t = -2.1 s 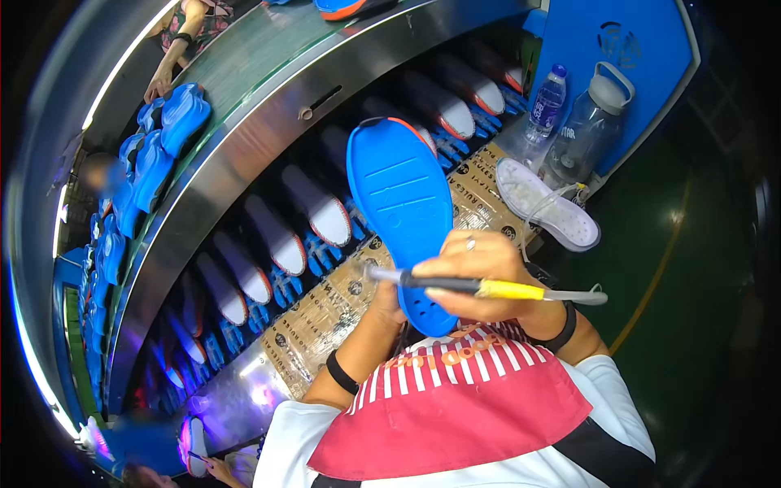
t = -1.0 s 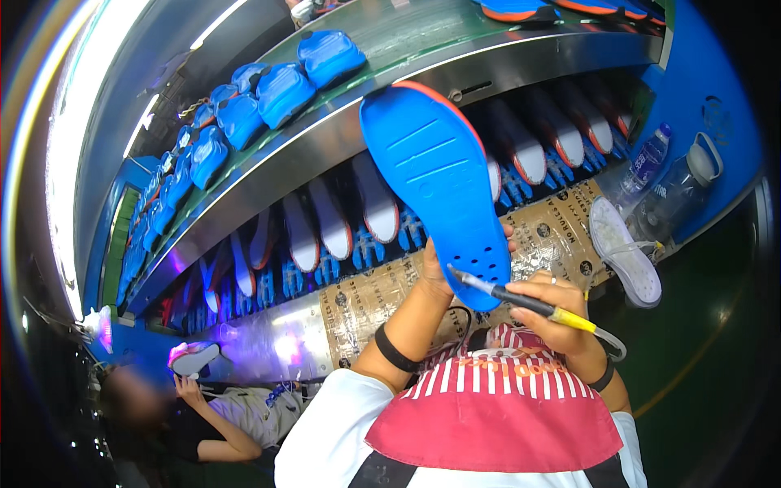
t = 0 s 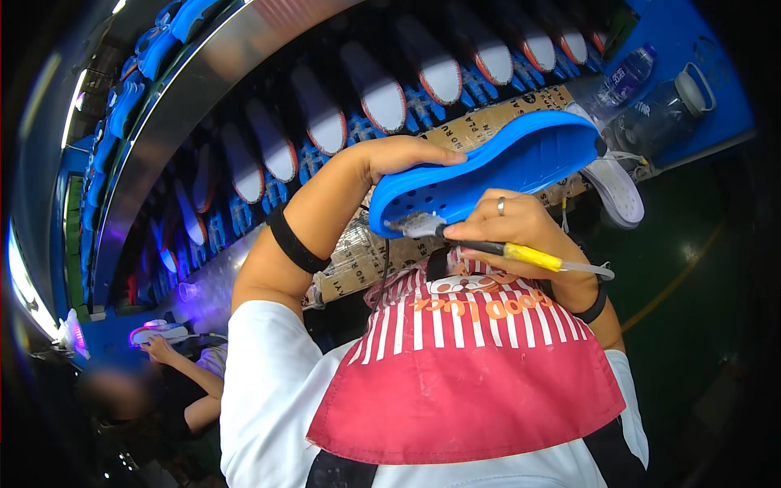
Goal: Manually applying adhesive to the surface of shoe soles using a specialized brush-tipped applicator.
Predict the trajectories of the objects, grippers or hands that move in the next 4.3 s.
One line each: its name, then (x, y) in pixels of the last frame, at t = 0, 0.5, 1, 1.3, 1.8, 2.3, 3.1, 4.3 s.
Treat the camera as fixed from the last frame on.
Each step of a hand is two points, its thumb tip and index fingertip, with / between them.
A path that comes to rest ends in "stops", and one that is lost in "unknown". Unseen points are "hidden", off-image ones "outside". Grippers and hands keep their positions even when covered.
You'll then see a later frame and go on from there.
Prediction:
glue brush with black and yellow handle: (483, 245) (487, 262) (509, 237) (516, 226) (518, 166) (492, 144) (456, 216) (441, 278)
blue shoe sole with orange trim: (486, 173) (456, 199) (417, 124) (416, 178) (439, 164) (442, 144) (414, 124) (340, 109)
left hand: (463, 155)/(463, 181) (443, 170)/(440, 189) (395, 155)/(412, 143) (357, 180)/(403, 168) (382, 179)/(453, 176) (385, 169)/(451, 158) (366, 174)/(429, 147) (286, 169)/(371, 109)
right hand: (465, 264)/(453, 243) (474, 276)/(457, 257) (495, 250)/(488, 228) (501, 236)/(498, 212) (495, 167)/(493, 149) (468, 141)/(470, 123) (430, 219)/(427, 190) (424, 299)/(405, 269)

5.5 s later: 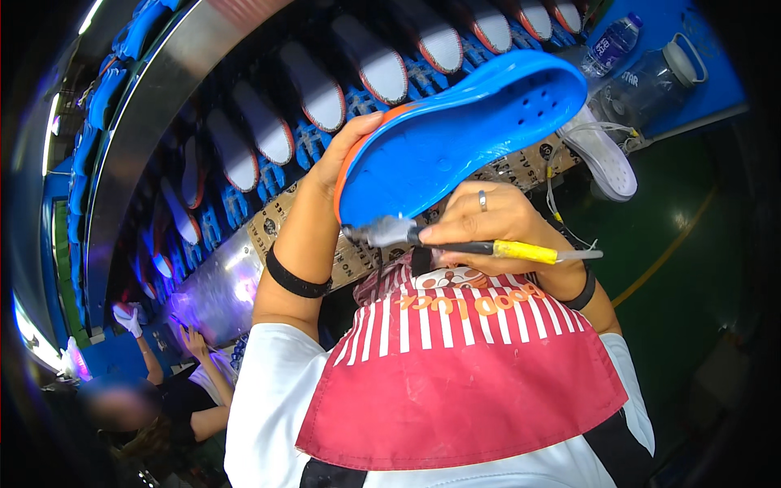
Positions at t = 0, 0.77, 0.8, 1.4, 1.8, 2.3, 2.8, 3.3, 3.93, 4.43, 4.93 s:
glue brush with black and yellow handle: (461, 245) (456, 243) (455, 248) (515, 174) (562, 177) (592, 190) (576, 182) (570, 182) (604, 173) (533, 205) (500, 199)
blue shoe sole with orange trim: (454, 137) (414, 175) (413, 175) (436, 168) (461, 97) hidden hidden hidden hidden hidden hidden
blue shoe sole with orange trim: outside outside outside outside outside outside outside outside (442, 72) (449, 104) (405, 83)
left hand: (373, 109)/(421, 117) (367, 128)/(405, 147) (366, 129)/(404, 147) (383, 148)/(415, 154) (407, 127)/(445, 108) unknown
right hand: (443, 264)/(426, 246) (445, 251)/(434, 237) (444, 256)/(433, 241) (496, 179)/(494, 163) (550, 184)/(556, 162) (584, 187)/(583, 169) (568, 179)/(565, 164) (561, 179)/(556, 163) (591, 174)/(586, 152) (505, 206)/(507, 171) (474, 201)/(481, 170)

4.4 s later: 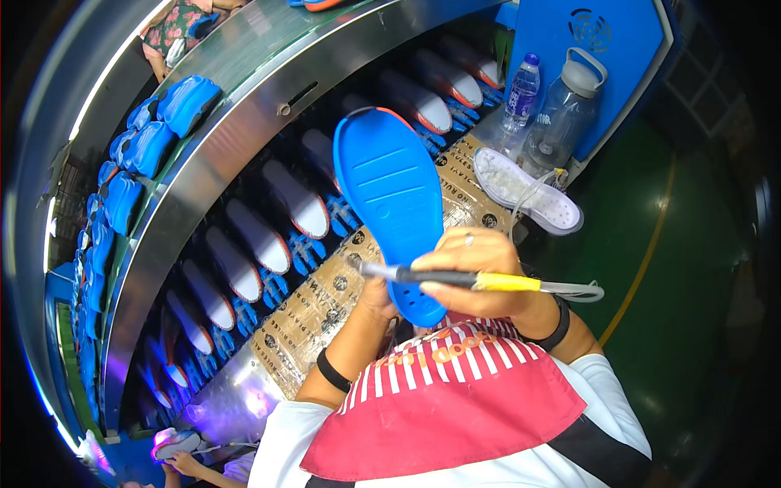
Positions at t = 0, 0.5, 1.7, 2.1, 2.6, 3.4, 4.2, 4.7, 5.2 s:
glue brush with black and yellow handle: (449, 278) (431, 280) (434, 323) (427, 310) (443, 321) (459, 281) (410, 243) (387, 289) (406, 313)
blue shoe sole with orange trim: (394, 213) (355, 207) (418, 203) (423, 250) (404, 272) (363, 258) (398, 226) (378, 217) (355, 214)
left hand: (378, 257)/(417, 240) (351, 251)/(403, 215) (366, 227)/(390, 224) (391, 245)/(402, 256) (379, 262)/(389, 270) (328, 281)/(368, 263) (353, 264)/(399, 240) (335, 265)/(370, 235) (323, 266)/(373, 224)
right hand: (431, 285)/(421, 262) (415, 286)/(411, 265) (424, 335)/(410, 325) (418, 331)/(404, 320) (435, 330)/(420, 320) (450, 294)/(442, 276) (404, 240)/(402, 224) (387, 277)/(377, 260) (393, 327)/(379, 307)

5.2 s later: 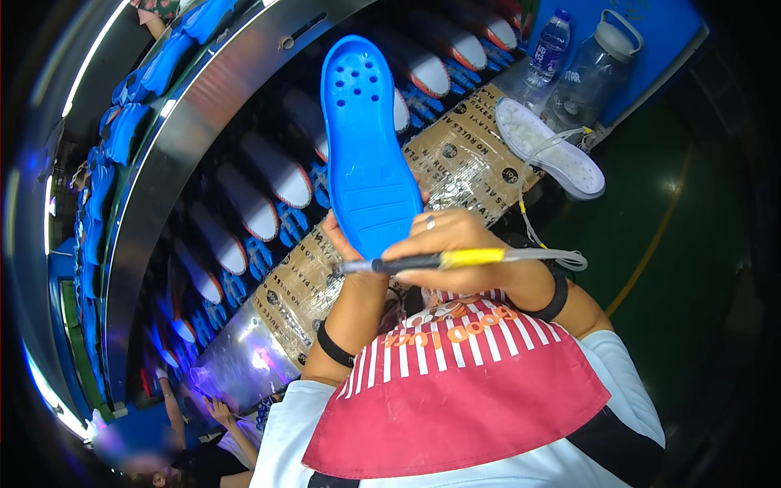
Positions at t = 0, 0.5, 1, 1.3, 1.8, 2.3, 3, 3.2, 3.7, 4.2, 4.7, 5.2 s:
glue brush with black and yellow handle: (421, 261) (444, 252) (443, 276) (445, 277) (453, 303) (455, 287) (502, 198) (493, 231) (542, 211) (540, 215) (533, 214) (557, 217)
blue shoe sole with orange trim: (369, 152) (334, 149) (352, 150) (417, 156) (431, 226) (408, 240) (413, 220) (409, 198) outside outside stops
blue shoe sole with orange trim: (205, 17) (205, 17) (205, 17) (205, 17) (205, 17) (205, 17) (205, 17) (205, 17) (205, 17) (205, 3) (228, 43) (361, 86)
left hand: (330, 207)/(388, 163) (294, 210)/(359, 150) (292, 215)/(350, 144) (319, 192)/(365, 154) (365, 189)/(409, 194) (359, 202)/(391, 215) (362, 217)/(392, 215) (367, 213)/(400, 200) outside outside (129, 137)/(144, 109) (335, 108)/(419, 90)
right hand: (406, 276)/(391, 252) (431, 272)/(418, 248) (434, 291)/(421, 267) (432, 293)/(416, 272) (440, 312)/(421, 301) (444, 297)/(430, 287) (484, 206)/(482, 189) (484, 235)/(483, 213) (531, 214)/(527, 195) (532, 215)/(526, 200) (524, 215)/(518, 201) (546, 218)/(539, 201)

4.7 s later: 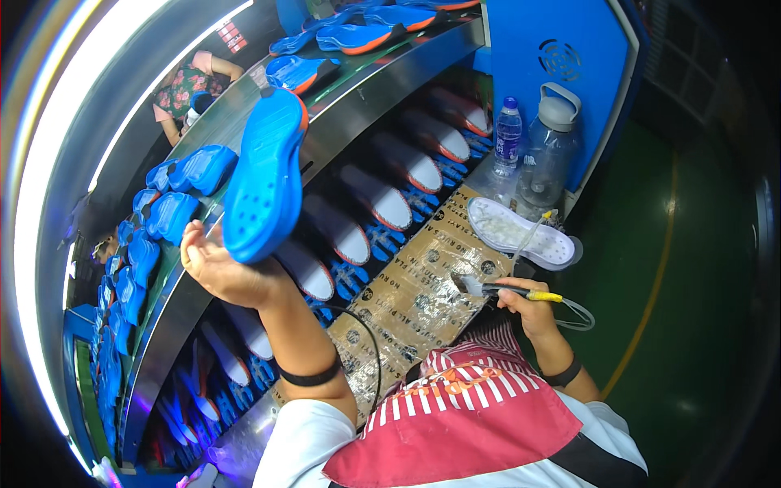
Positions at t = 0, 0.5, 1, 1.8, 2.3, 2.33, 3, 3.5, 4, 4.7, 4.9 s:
glue brush with black and yellow handle: (509, 290) (526, 288) (467, 276) (438, 353) (444, 349) (441, 347) (442, 356) (456, 361) (469, 333) (447, 291) (435, 266)
blue shoe sole with orange trim: (266, 173) (366, 212) (432, 271) (360, 265) (347, 254) (356, 255) (433, 299) (418, 325) (352, 272) (395, 306) (407, 298)
left hand: (200, 239)/(210, 220) (351, 233)/(408, 214) (415, 307)/(448, 292) (359, 307)/(406, 265) (334, 296)/(387, 265) (337, 294)/(389, 266) (408, 296)/(418, 306) (403, 309)/(408, 324) (343, 307)/(362, 288) (362, 331)/(407, 310) (373, 327)/(421, 306)
right hand: (501, 293)/(497, 282) (517, 291)/(510, 279) (454, 279)/(452, 260) (429, 355)/(420, 340) (435, 368)/(422, 353) (434, 364)/(422, 349) (435, 367)/(424, 357) (450, 372)/(436, 363) (461, 349)/(450, 335) (435, 298)/(429, 285) (421, 271)/(419, 258)

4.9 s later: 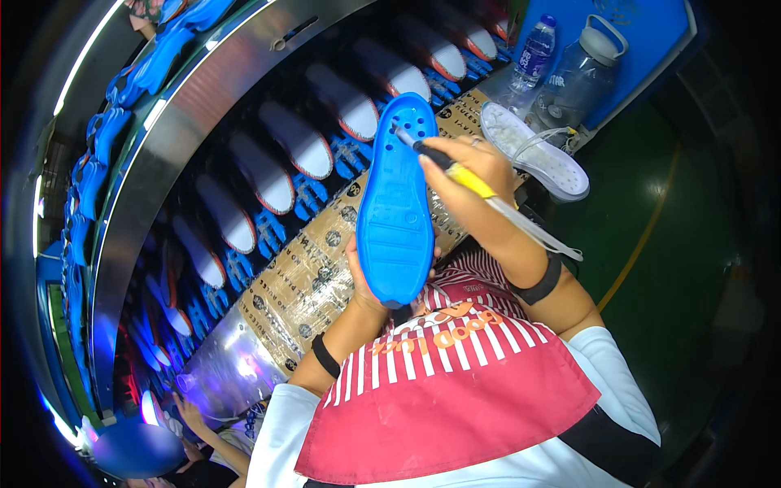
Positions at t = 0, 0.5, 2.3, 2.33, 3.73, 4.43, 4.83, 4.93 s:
glue brush with black and yellow handle: (443, 162) (418, 180) (430, 277) (434, 275) (443, 294) (461, 225) (482, 222) (515, 208)
blue shoe sole with orange trim: (398, 199) (390, 185) (329, 148) (327, 148) (405, 220) (401, 214) (400, 187) (396, 159)
left hand: (353, 229)/(414, 210) (336, 227)/(395, 198) (282, 205)/(333, 157) (281, 205)/(333, 157) (352, 187)/(386, 195) (342, 205)/(377, 207) (354, 203)/(384, 186) (347, 191)/(379, 160)
right hand: (424, 166)/(424, 148) (408, 184)/(405, 163) (418, 289)/(405, 266) (420, 291)/(407, 268) (431, 299)/(417, 289) (446, 233)/(441, 216) (469, 225)/(469, 201) (498, 215)/(502, 190)

